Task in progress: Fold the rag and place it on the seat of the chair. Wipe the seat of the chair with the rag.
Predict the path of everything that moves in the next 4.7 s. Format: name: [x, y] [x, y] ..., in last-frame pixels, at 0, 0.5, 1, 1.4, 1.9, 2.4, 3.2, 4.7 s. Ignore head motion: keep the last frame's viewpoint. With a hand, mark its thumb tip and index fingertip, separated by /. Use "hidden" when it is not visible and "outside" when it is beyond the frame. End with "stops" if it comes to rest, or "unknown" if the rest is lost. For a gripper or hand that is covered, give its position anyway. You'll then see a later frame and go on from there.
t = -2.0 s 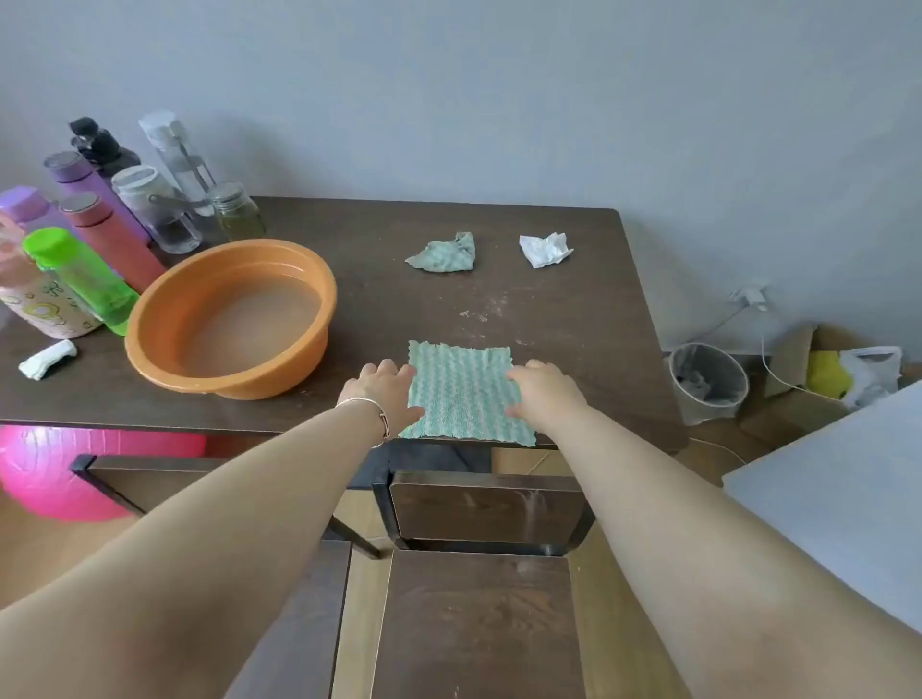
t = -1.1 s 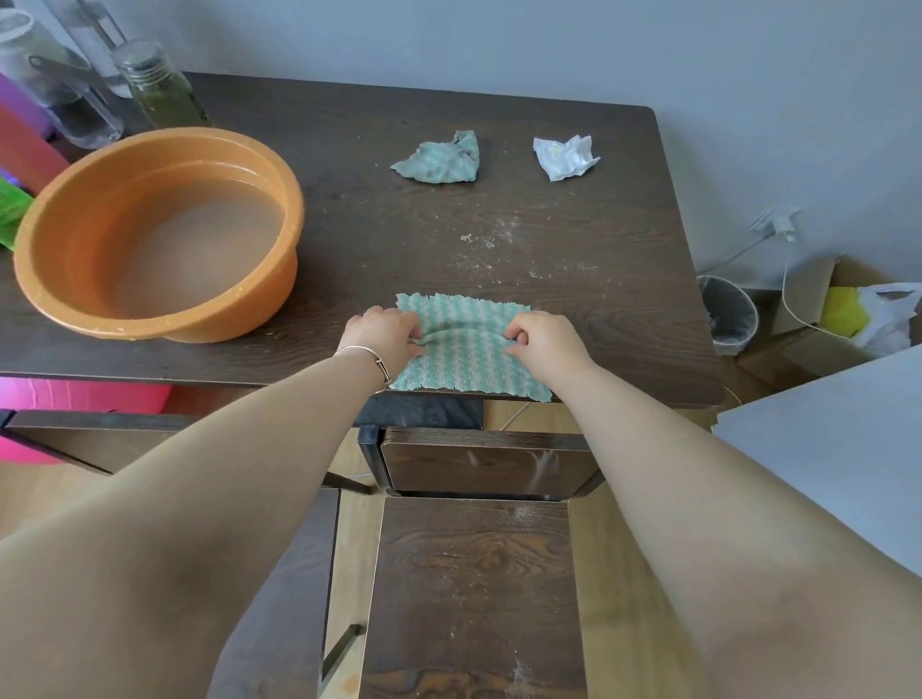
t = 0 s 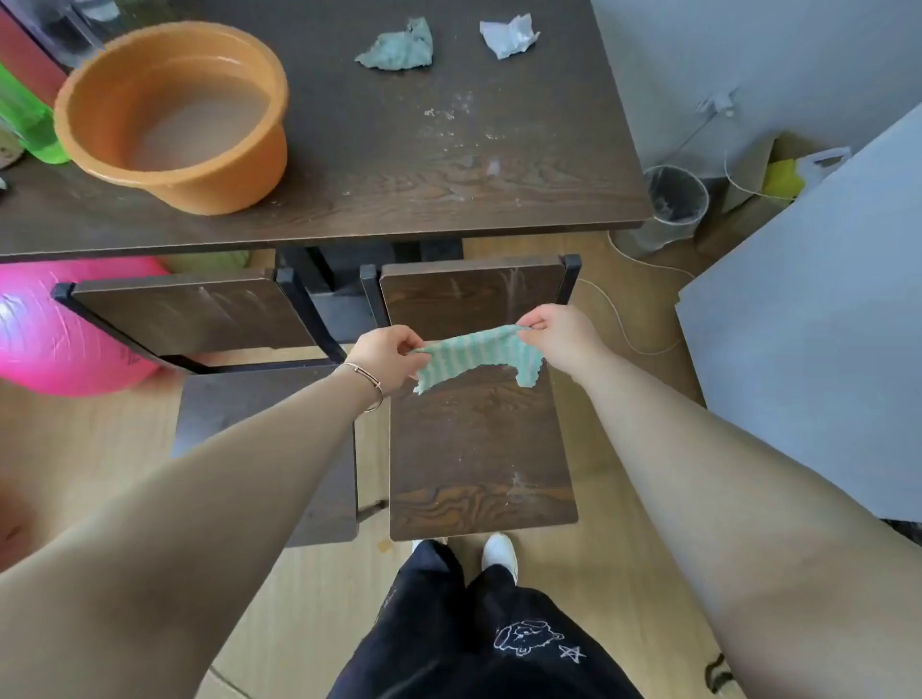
green and white striped rag: [477, 353] [493, 463] [488, 467] [488, 438] [486, 436] [471, 438] [449, 441] [408, 460]
left hand: [427, 353]/[422, 354] [450, 467]/[446, 467] [450, 464]/[447, 463] [448, 426]/[445, 428] [442, 432]/[431, 410] [419, 450]/[406, 415] [405, 455]/[390, 421] [372, 464]/[354, 434]
right hand: [522, 328]/[519, 325] [528, 446]/[524, 442] [517, 448]/[515, 444] [517, 414]/[516, 409] [519, 424]/[523, 419] [494, 426]/[496, 420] [453, 458]/[446, 434] [411, 461]/[412, 453]

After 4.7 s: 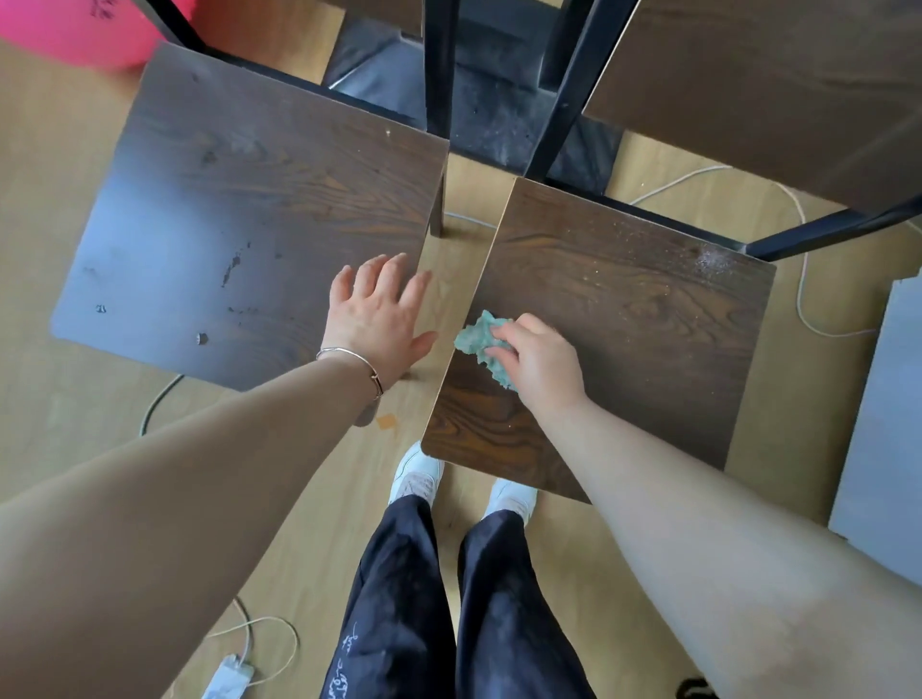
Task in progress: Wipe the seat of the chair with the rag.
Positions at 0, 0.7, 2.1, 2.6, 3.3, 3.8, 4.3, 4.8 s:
green and white striped rag: [488, 346] [516, 335] [449, 419] [530, 371] [565, 233] [514, 364] [473, 469] [613, 300]
left hand: [432, 330]/[421, 268] [461, 327]/[452, 269] [404, 412]/[394, 357] [438, 379]/[432, 330] [501, 277]/[493, 228] [463, 378]/[458, 328] [437, 435]/[429, 385] [501, 355]/[495, 302]
right hand: [492, 350]/[497, 337] [525, 339]/[526, 324] [457, 426]/[452, 406] [540, 376]/[540, 354] [571, 232]/[572, 216] [523, 373]/[517, 354] [484, 478]/[475, 457] [622, 298]/[626, 278]

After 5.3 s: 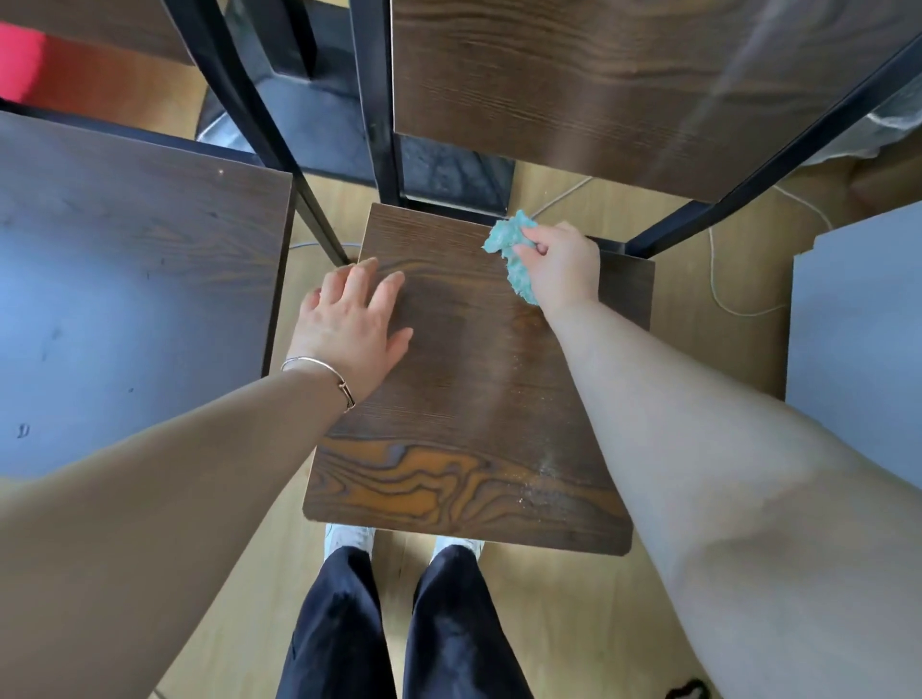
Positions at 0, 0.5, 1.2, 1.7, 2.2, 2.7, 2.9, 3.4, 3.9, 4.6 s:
green and white striped rag: [514, 252] [459, 350] [411, 527] [487, 422] [575, 249] [530, 326] [499, 389] [458, 516] [538, 409] [608, 279]
left hand: [406, 327]/[391, 271] [393, 410]/[381, 354] [365, 533]/[352, 471] [419, 420]/[410, 359] [511, 285]/[506, 228] [474, 349]/[467, 294] [454, 400]/[449, 344] [415, 509]/[412, 449] [457, 408]/[457, 349] [543, 327]/[545, 273]
right hand: [519, 242]/[529, 226] [469, 353]/[464, 340] [424, 537]/[417, 519] [496, 430]/[488, 412] [589, 242]/[591, 229] [540, 329]/[539, 313] [511, 400]/[504, 384] [471, 526]/[464, 506] [545, 415]/[549, 397] [617, 277]/[621, 264]

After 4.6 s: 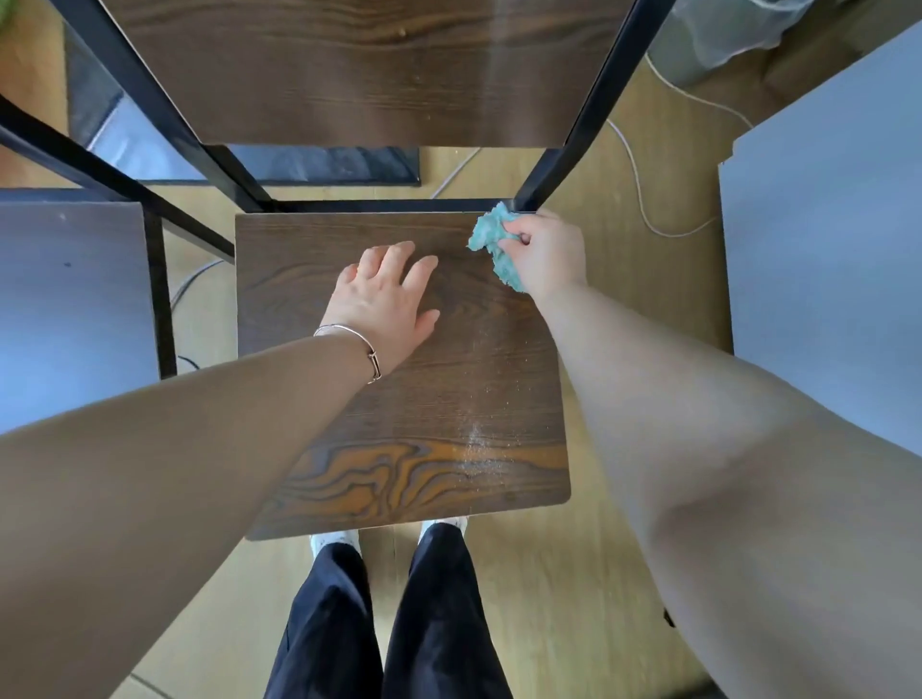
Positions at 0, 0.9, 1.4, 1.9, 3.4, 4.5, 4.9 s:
green and white striped rag: [498, 241] [443, 494] [469, 415] [523, 230] [508, 432] [530, 336] [537, 448]
left hand: [434, 306]/[426, 251] [397, 500]/[390, 445] [413, 438]/[406, 378] [448, 287]/[442, 229] [450, 441]/[447, 384] [466, 392]/[462, 336] [467, 471]/[468, 414]
right hand: [505, 238]/[509, 223] [454, 501]/[450, 485] [481, 421]/[473, 406] [529, 224]/[530, 210] [514, 438]/[507, 419] [538, 342]/[536, 337] [550, 452]/[541, 446]

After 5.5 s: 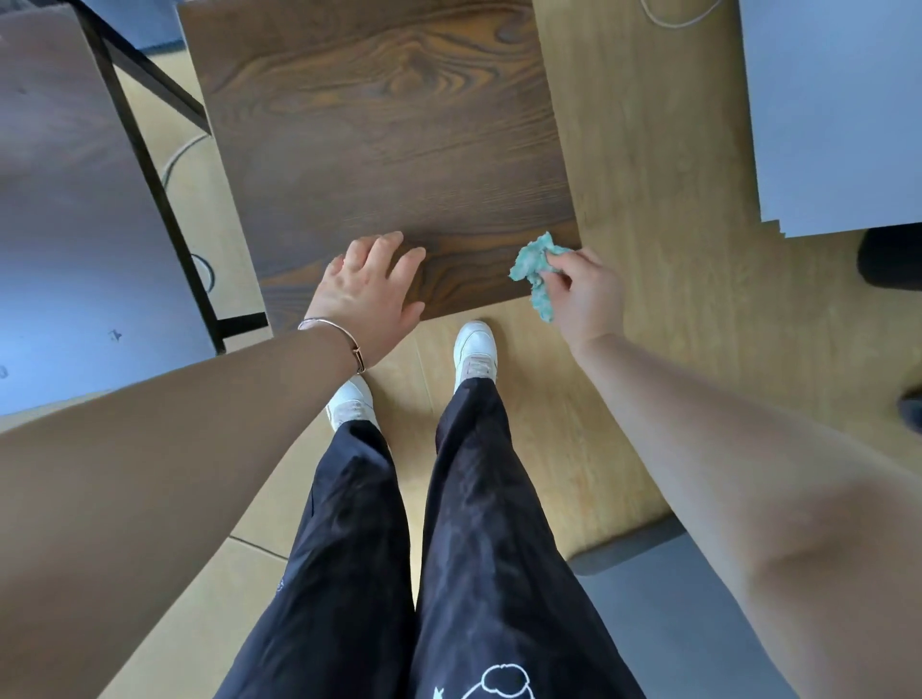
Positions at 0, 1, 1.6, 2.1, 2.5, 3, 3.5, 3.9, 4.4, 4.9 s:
green and white striped rag: [537, 270] [337, 301] [274, 321] [548, 136] [537, 146] [458, 190] [322, 256] [266, 283] [400, 106] [516, 28]
left hand: [417, 301]/[411, 244] [219, 355]/[192, 300] [185, 355]/[152, 304] [339, 233]/[320, 171] [428, 214]/[420, 151] [333, 255]/[313, 197] [224, 301]/[195, 251] [185, 322]/[153, 275] [272, 193]/[241, 129] [358, 98]/[330, 29]
right hand: [550, 274]/[547, 261] [344, 298]/[349, 293] [279, 321]/[282, 311] [558, 127]/[564, 118] [549, 138]/[548, 127] [467, 184]/[471, 170] [324, 252]/[330, 234] [266, 280]/[268, 264] [408, 85]/[416, 74] [532, 10]/[534, 1]

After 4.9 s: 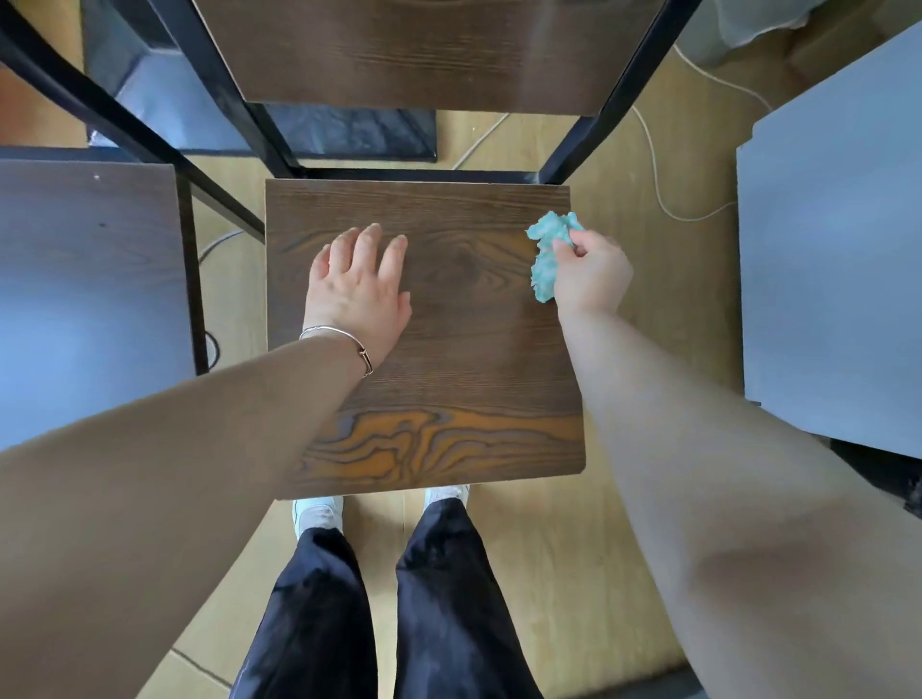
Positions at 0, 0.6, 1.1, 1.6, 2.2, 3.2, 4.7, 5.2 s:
green and white striped rag: [552, 249] [495, 210] [352, 228] [295, 362] [299, 503] [447, 443] [398, 375] [440, 375]
left hand: [404, 291]/[392, 234] [351, 272]/[332, 217] [248, 308]/[221, 256] [220, 409]/[194, 357] [219, 491]/[204, 435] [239, 491]/[223, 436] [317, 388]/[297, 334] [353, 383]/[337, 329]
right hand: [567, 242]/[570, 232] [505, 199]/[514, 189] [360, 217]/[364, 198] [306, 366]/[298, 348] [312, 510]/[302, 493] [456, 448]/[459, 431] [390, 331]/[388, 329] [484, 361]/[478, 373]

